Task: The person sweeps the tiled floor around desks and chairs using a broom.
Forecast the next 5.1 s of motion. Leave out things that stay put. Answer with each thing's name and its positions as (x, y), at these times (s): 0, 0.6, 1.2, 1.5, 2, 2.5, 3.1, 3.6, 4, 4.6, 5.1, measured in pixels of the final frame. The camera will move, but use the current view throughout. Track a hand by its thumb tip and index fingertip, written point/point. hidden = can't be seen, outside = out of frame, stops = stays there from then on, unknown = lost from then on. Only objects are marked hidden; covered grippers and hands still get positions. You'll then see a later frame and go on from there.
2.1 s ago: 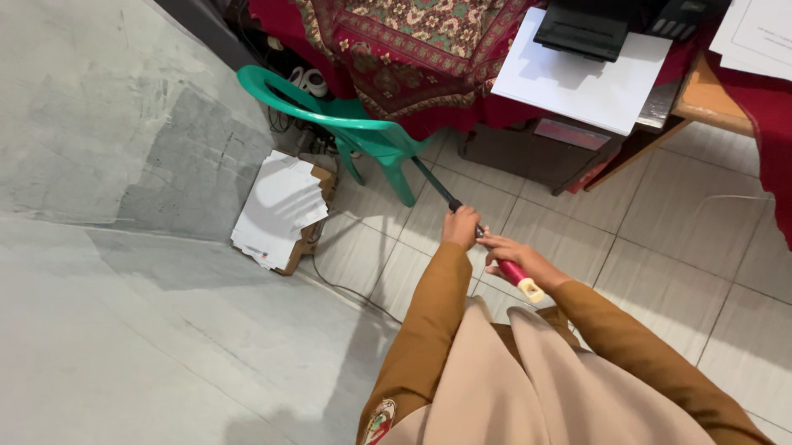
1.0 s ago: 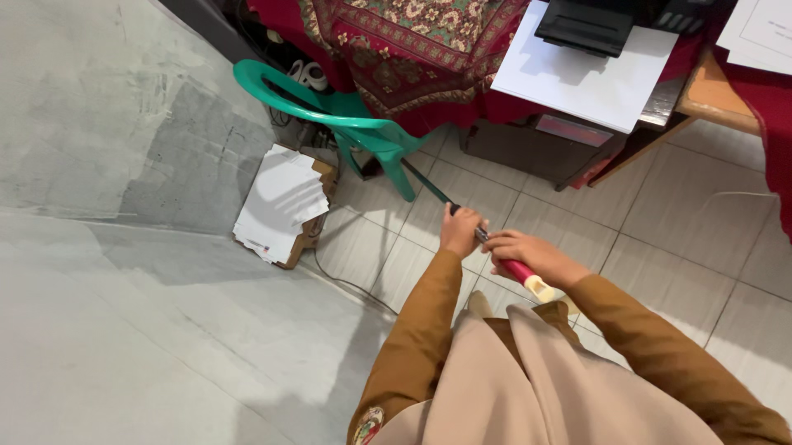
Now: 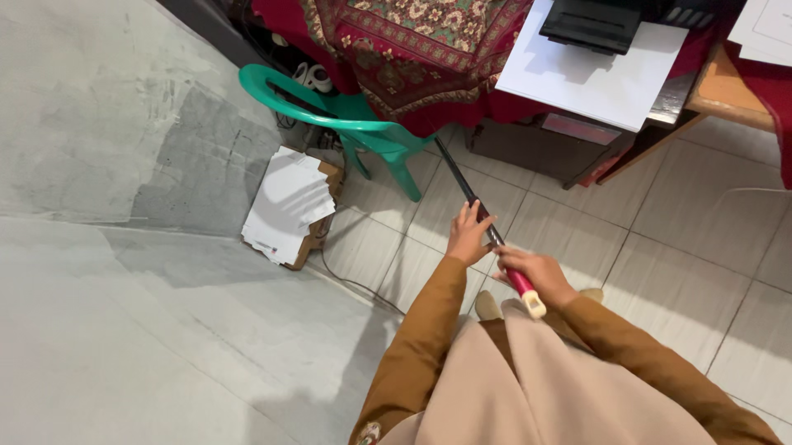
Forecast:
red and black broom: (476, 204) (472, 201) (474, 201) (482, 221) (473, 204) (469, 202) (467, 212) (466, 214) (471, 216) (474, 210) (519, 230)
left hand: (493, 246)/(495, 217) (482, 258)/(476, 214) (483, 262)/(476, 219) (482, 263)/(476, 221) (488, 249)/(490, 211) (486, 236)/(488, 222) (496, 236)/(494, 234) (497, 233)/(490, 229) (492, 248)/(492, 226) (501, 231)/(491, 228) (546, 247)/(532, 245)
right hand: (499, 277)/(503, 269) (484, 264)/(487, 255) (486, 262)/(489, 256) (494, 291)/(501, 284) (485, 276)/(492, 266) (499, 274)/(498, 268) (510, 276)/(508, 274) (506, 277)/(506, 268) (509, 286)/(514, 280) (499, 290)/(506, 283) (565, 310)/(577, 311)

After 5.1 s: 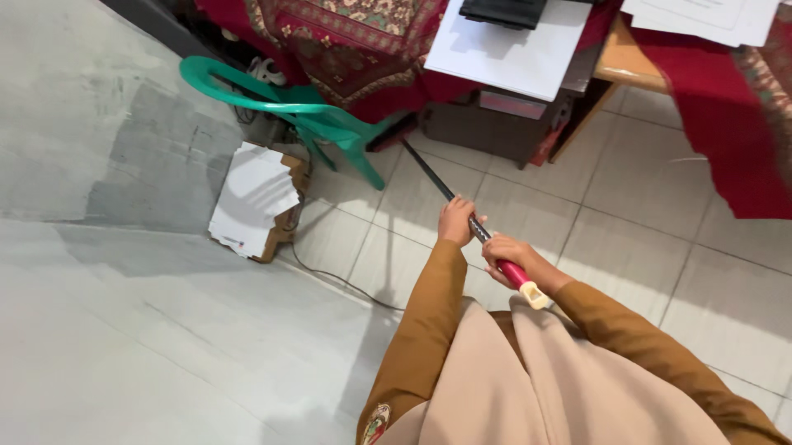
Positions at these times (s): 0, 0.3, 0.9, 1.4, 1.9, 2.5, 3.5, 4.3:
red and black broom: (452, 199) (493, 224) (547, 253) (549, 253) (560, 260) (576, 261) (564, 256) (538, 256)
left hand: (485, 216)/(472, 215) (521, 240)/(511, 244) (563, 269)/(557, 269) (567, 276)/(556, 269) (574, 277)/(568, 272) (587, 278)/(579, 274) (586, 269)/(579, 268) (555, 263)/(550, 264)
right hand: (487, 266)/(496, 265) (544, 303)/(554, 302) (606, 357)/(617, 350) (596, 355)/(617, 353) (599, 358)/(624, 354) (629, 361)/(652, 358) (646, 370)/(666, 359) (609, 345)/(625, 338)

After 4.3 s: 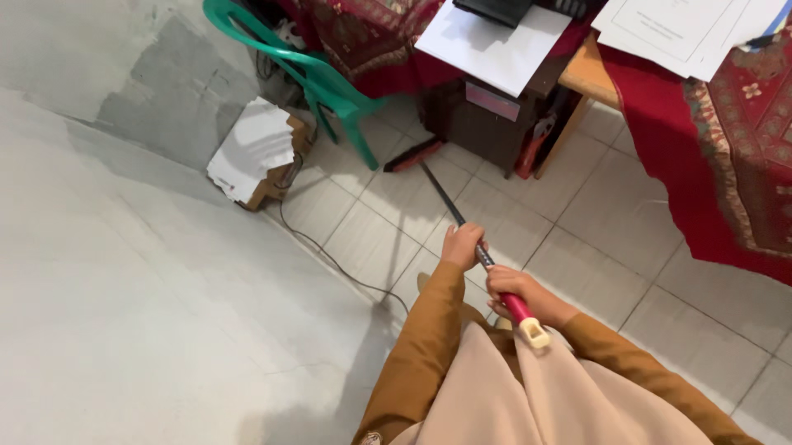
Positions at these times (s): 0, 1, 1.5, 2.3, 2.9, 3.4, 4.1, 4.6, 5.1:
red and black broom: (462, 224) (437, 173) (384, 110) (377, 116) (436, 123) (492, 144) (418, 197) (352, 180) (333, 164)
left hand: (485, 243)/(479, 242) (463, 210)/(459, 203) (417, 153)/(412, 149) (406, 154)/(405, 142) (467, 150)/(459, 133) (520, 164)/(512, 166) (454, 206)/(441, 204) (394, 188)/(386, 193) (374, 172)/(372, 171)
right hand: (490, 303)/(503, 299) (460, 255)/(471, 250) (380, 172)/(391, 162) (399, 146)/(404, 142) (479, 154)/(485, 143) (570, 186)/(585, 172) (490, 223)/(492, 216) (395, 209)/(398, 199) (370, 185)/(367, 175)

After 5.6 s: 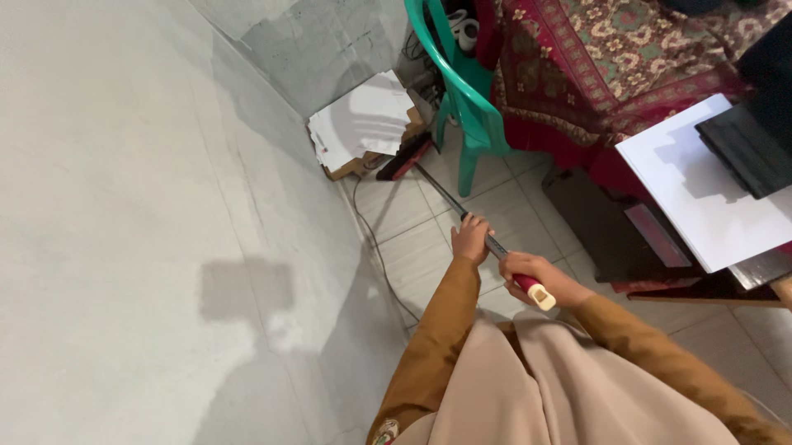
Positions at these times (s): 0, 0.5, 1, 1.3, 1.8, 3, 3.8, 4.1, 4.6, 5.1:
red and black broom: (464, 216) (463, 217) (436, 238) (436, 242) (432, 248) (430, 255) (443, 266) (471, 265) (510, 278) (544, 298)
left hand: (489, 235)/(489, 231) (494, 232)/(487, 234) (461, 254)/(459, 254) (472, 257)/(465, 258) (463, 264)/(460, 263) (464, 270)/(459, 271) (472, 279)/(468, 278) (504, 275)/(493, 270) (529, 291)/(516, 269) (535, 302)/(487, 271)
right hand: (507, 286)/(509, 281) (501, 288)/(507, 281) (468, 319)/(480, 312) (477, 324)/(489, 320) (462, 335)/(477, 331) (465, 341)/(476, 336) (480, 349)/(491, 343) (523, 342)/(535, 337) (570, 351)/(581, 345) (595, 369)/(607, 363)

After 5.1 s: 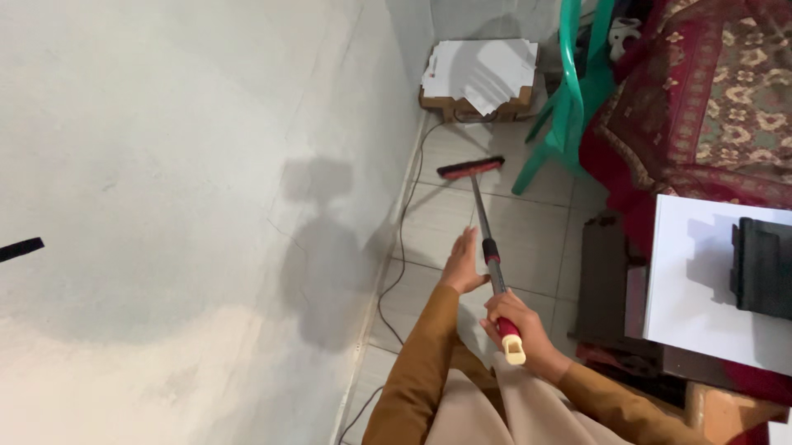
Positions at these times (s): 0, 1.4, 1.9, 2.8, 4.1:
red and black broom: (490, 250) (486, 249) (473, 241) (467, 292) (447, 381)
left hand: (491, 278)/(473, 228) (509, 278)/(496, 275) (492, 270)/(481, 266) (500, 313)/(483, 316) (484, 389)/(467, 393)
right hand: (485, 323)/(496, 323) (486, 338)/(496, 334) (473, 320)/(482, 315) (478, 388)/(492, 387) outside

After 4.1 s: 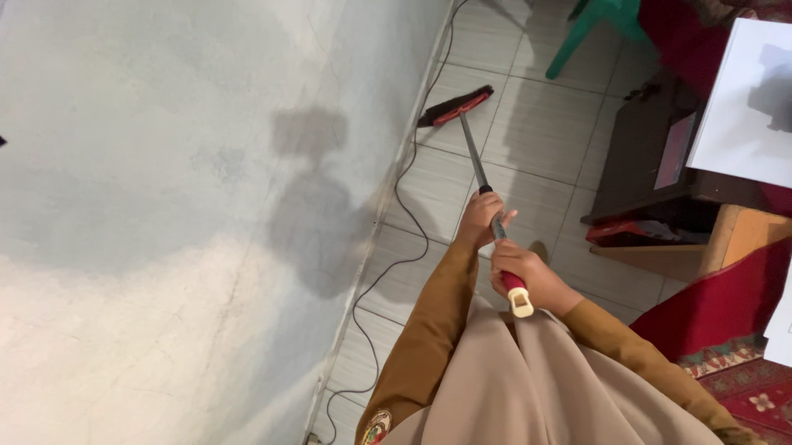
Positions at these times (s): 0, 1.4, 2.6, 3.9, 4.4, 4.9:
red and black broom: (485, 190) (508, 133) (503, 178) (466, 121) (480, 33) (460, 67)
left hand: (515, 212)/(496, 218) (496, 187)/(489, 156) (504, 228)/(483, 192) (485, 157)/(470, 129) (459, 147)/(445, 118) (436, 167)/(426, 141)
right hand: (492, 279)/(502, 279) (500, 194)/(510, 195) (507, 244)/(516, 238) (447, 187)/(453, 179) (462, 100)/(464, 95) (431, 136)/(442, 129)

